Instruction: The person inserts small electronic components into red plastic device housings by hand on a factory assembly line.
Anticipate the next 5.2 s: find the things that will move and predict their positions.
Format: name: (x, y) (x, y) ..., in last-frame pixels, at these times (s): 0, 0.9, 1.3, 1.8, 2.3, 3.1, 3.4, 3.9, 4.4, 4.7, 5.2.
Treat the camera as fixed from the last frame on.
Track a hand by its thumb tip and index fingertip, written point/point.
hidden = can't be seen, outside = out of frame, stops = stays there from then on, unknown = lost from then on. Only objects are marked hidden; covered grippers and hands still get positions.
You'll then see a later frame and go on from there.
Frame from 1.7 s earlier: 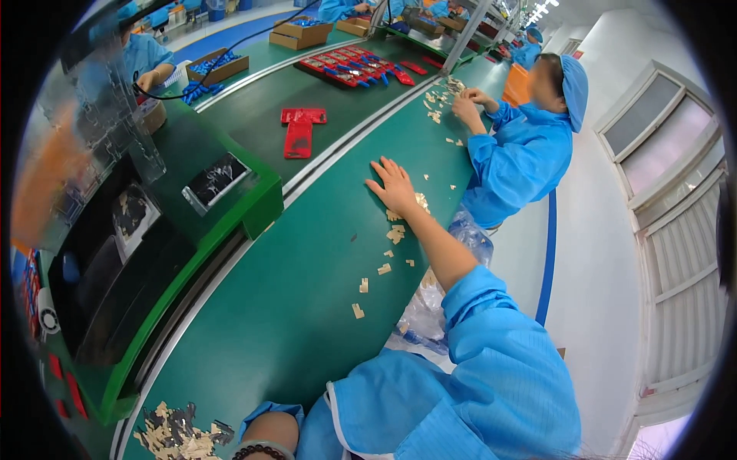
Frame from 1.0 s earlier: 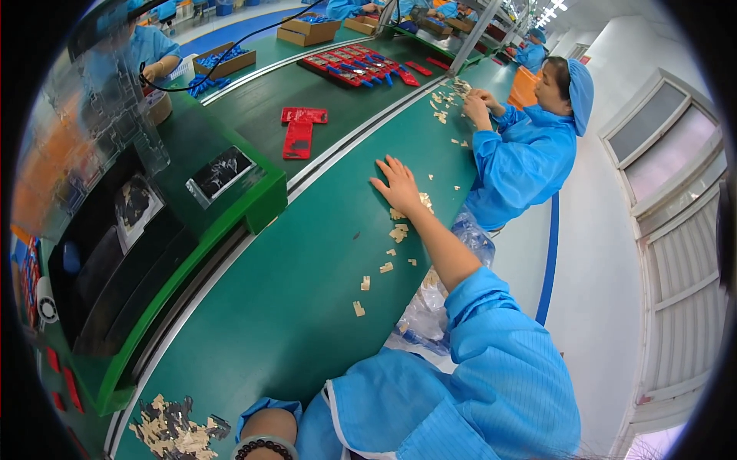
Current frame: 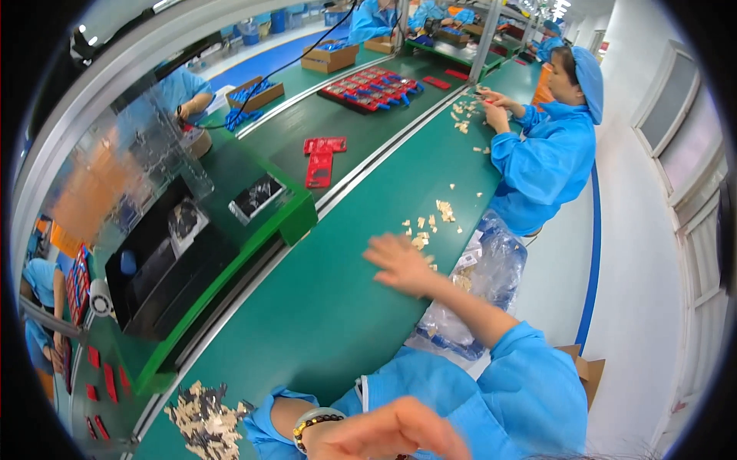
pile of black and beige adhesive parts: (207, 422) (207, 422) (207, 422) (230, 415) (216, 410) (212, 416) stops
bunch of beige backing paper scraps: (424, 236) (449, 200) hidden hidden hidden hidden hidden hidden hidden hidden hidden
small black adhesive part: hidden hidden hidden hidden hidden hidden hidden hidden (228, 412) (263, 406) (303, 358)
left hand: outside/(451, 432) outside/(385, 442) (243, 405)/(215, 395) (202, 412)/(185, 398) (246, 421)/(209, 405) (215, 437)/(207, 431) (195, 432)/(195, 430) (218, 416)/(215, 412) (226, 413)/(226, 412) (253, 401)/(255, 402) (294, 360)/(294, 357)
right hand: (379, 278)/(372, 253) (455, 227)/(459, 209) (424, 187)/(422, 169) (492, 225)/(492, 212) (520, 224)/(528, 216) (340, 253)/(333, 247) (352, 238)/(345, 242) (348, 274)/(353, 273) (367, 229)/(364, 219) (463, 265)/(469, 252) (365, 323)/(362, 316)

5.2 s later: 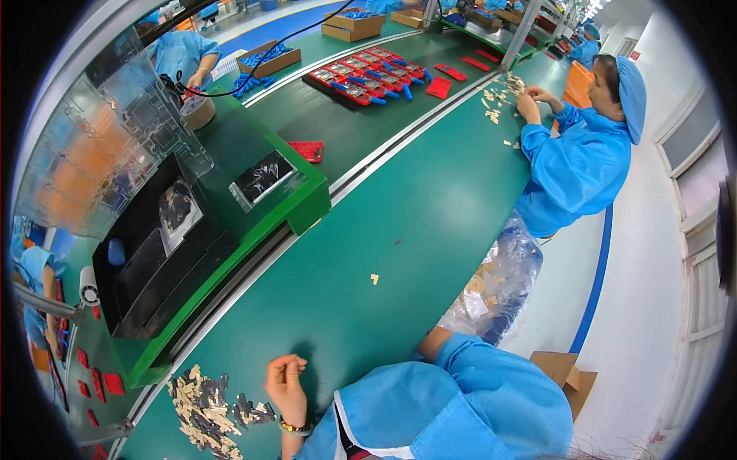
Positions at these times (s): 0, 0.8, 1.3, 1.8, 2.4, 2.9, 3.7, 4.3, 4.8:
small black adhesive part: (302, 360) (302, 362) (285, 365) (297, 335) (285, 341) (302, 357) (304, 364) (297, 337) (299, 319)
left hand: (292, 362)/(293, 359) (298, 363)/(295, 366) (273, 367)/(274, 366) (293, 340)/(294, 335) (288, 349)/(288, 344) (305, 363)/(301, 361) (309, 367)/(297, 370) (298, 354)/(284, 344) (264, 409)/(256, 402)
right hand: (366, 315)/(364, 307) (389, 349)/(382, 339) (394, 367)/(381, 357) (293, 325)/(289, 323) (293, 343)/(287, 341) (344, 295)/(339, 288) (314, 376)/(313, 360) (304, 342)/(297, 331) (316, 330)/(303, 316)

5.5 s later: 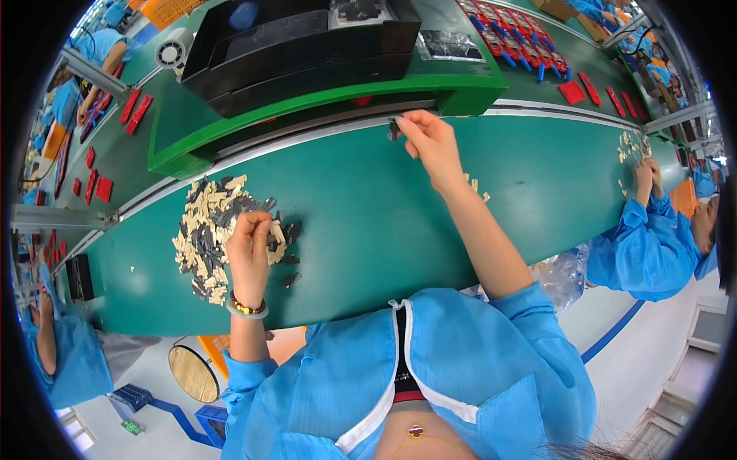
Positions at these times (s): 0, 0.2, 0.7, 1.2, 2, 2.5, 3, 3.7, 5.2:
small black adhesive part: (394, 129) (384, 112) (376, 107) hidden hidden hidden hidden hidden hidden
small black adhesive part: (267, 206) (271, 202) (267, 206) (366, 210) (387, 214) (386, 218) (395, 233) (348, 148) hidden
left hand: (267, 223)/(269, 219) (264, 218)/(269, 210) (260, 221)/(263, 219) (350, 216)/(353, 212) (370, 212)/(381, 212) (381, 226)/(385, 223) (390, 250)/(388, 240) (343, 147)/(321, 142) (348, 239)/(342, 231)
right hand: (400, 119)/(398, 121) (387, 103)/(386, 108) (378, 99)/(376, 100) (370, 207)/(360, 194) (387, 228)/(382, 203) (397, 221)/(392, 211) (458, 200)/(455, 192) (437, 233)/(432, 219) (368, 234)/(369, 230)

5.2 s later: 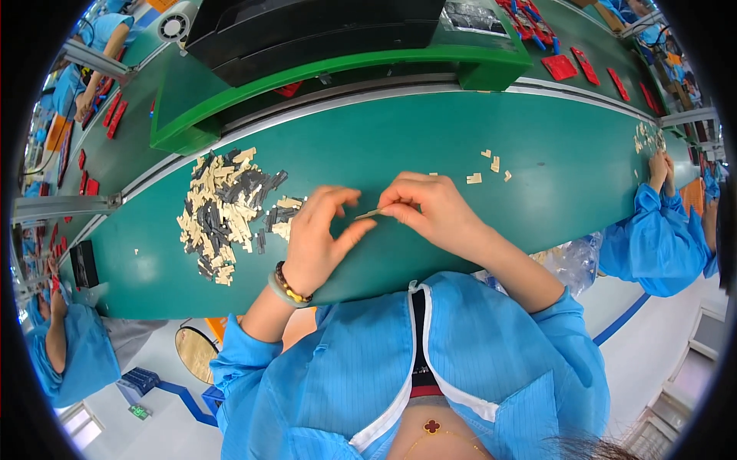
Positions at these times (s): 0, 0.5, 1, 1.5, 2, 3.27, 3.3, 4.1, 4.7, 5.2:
small black adhesive part: (368, 214) (376, 201) (384, 196) (407, 228) (397, 222) (407, 240) (404, 224) (408, 200) (415, 203) (359, 206)
left hand: (363, 216)/(357, 206) (369, 206)/(366, 198) (381, 206)/(387, 204) (393, 238)/(397, 221) (393, 229)/(391, 211) (392, 247)/(398, 234) (390, 238)/(394, 222) (397, 206)/(405, 190) (405, 211)/(412, 203) (351, 193)/(360, 193)
right hand: (386, 210)/(386, 206) (391, 208)/(390, 200) (404, 199)/(396, 187) (432, 202)/(431, 189) (407, 224)/(401, 214) (428, 193)/(424, 183) (435, 184)/(430, 171) (410, 211)/(423, 199) (416, 210)/(435, 199) (508, 77)/(510, 66)

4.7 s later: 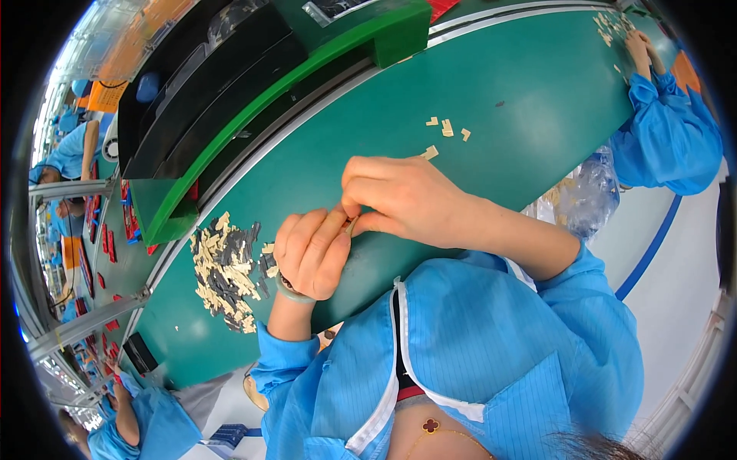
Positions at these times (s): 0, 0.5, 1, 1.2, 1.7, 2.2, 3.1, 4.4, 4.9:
red plastic housing: hidden (433, 1) (444, 87) (371, 207) (352, 215) (353, 228) hidden hidden hidden
red plastic housing: outside outside outside outside outside outside outside (358, 240) (354, 238)
small black adhesive part: (350, 221) (318, 235) (304, 274) (348, 232) (354, 195) (357, 155) hidden (364, 193) (362, 194)
left hand: (349, 229)/(342, 225) (307, 227)/(314, 224) (295, 266)/(299, 260) (332, 238)/(322, 211) (368, 236)/(346, 207) (348, 230)/(351, 202) (264, 186)/(231, 173) (388, 235)/(365, 210) (387, 235)/(367, 211)
right hand: (356, 226)/(365, 210) (428, 31)/(424, 19) (472, 127)/(474, 118) (420, 225)/(411, 218) (356, 197)/(357, 185) (361, 155)/(362, 155) (543, 6)/outside (363, 187)/(367, 188) (363, 188)/(368, 188)

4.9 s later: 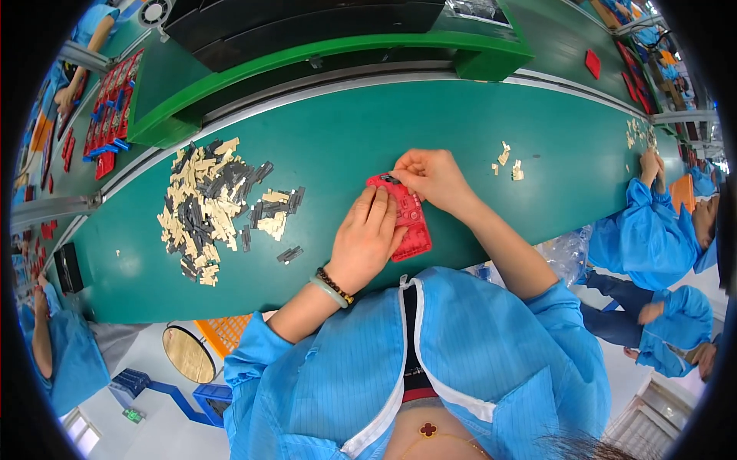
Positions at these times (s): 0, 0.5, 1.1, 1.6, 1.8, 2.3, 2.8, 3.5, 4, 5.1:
red plastic housing: (402, 216) (401, 214) (419, 209) (427, 202) (427, 197) (427, 195) (368, 181) (220, 101) stops
red plastic housing: hidden hidden hidden hidden hidden (520, 44) (432, 163) (353, 226) (396, 230) (393, 223)
small black adhesive part: hidden hidden hidden hidden hidden hidden hidden (388, 98) (405, 183) (388, 185)
left hand: (400, 227)/(393, 196) (400, 228)/(394, 196) (402, 211)/(402, 188) (404, 202)/(405, 174) (406, 197)/(406, 170) (406, 195)/(406, 160) (380, 251)/(388, 203) (333, 218)/(340, 196) (396, 197)/(397, 189) (398, 243)/(387, 210)
right hand: (394, 173)/(397, 175) (395, 174)/(399, 176) (423, 191)/(418, 180) (518, 91)/(519, 71) (504, 59)/(497, 35) (514, 67)/(515, 55) (448, 183)/(450, 167) (392, 89)/(391, 90) (426, 192)/(413, 162) (398, 181)/(401, 184)

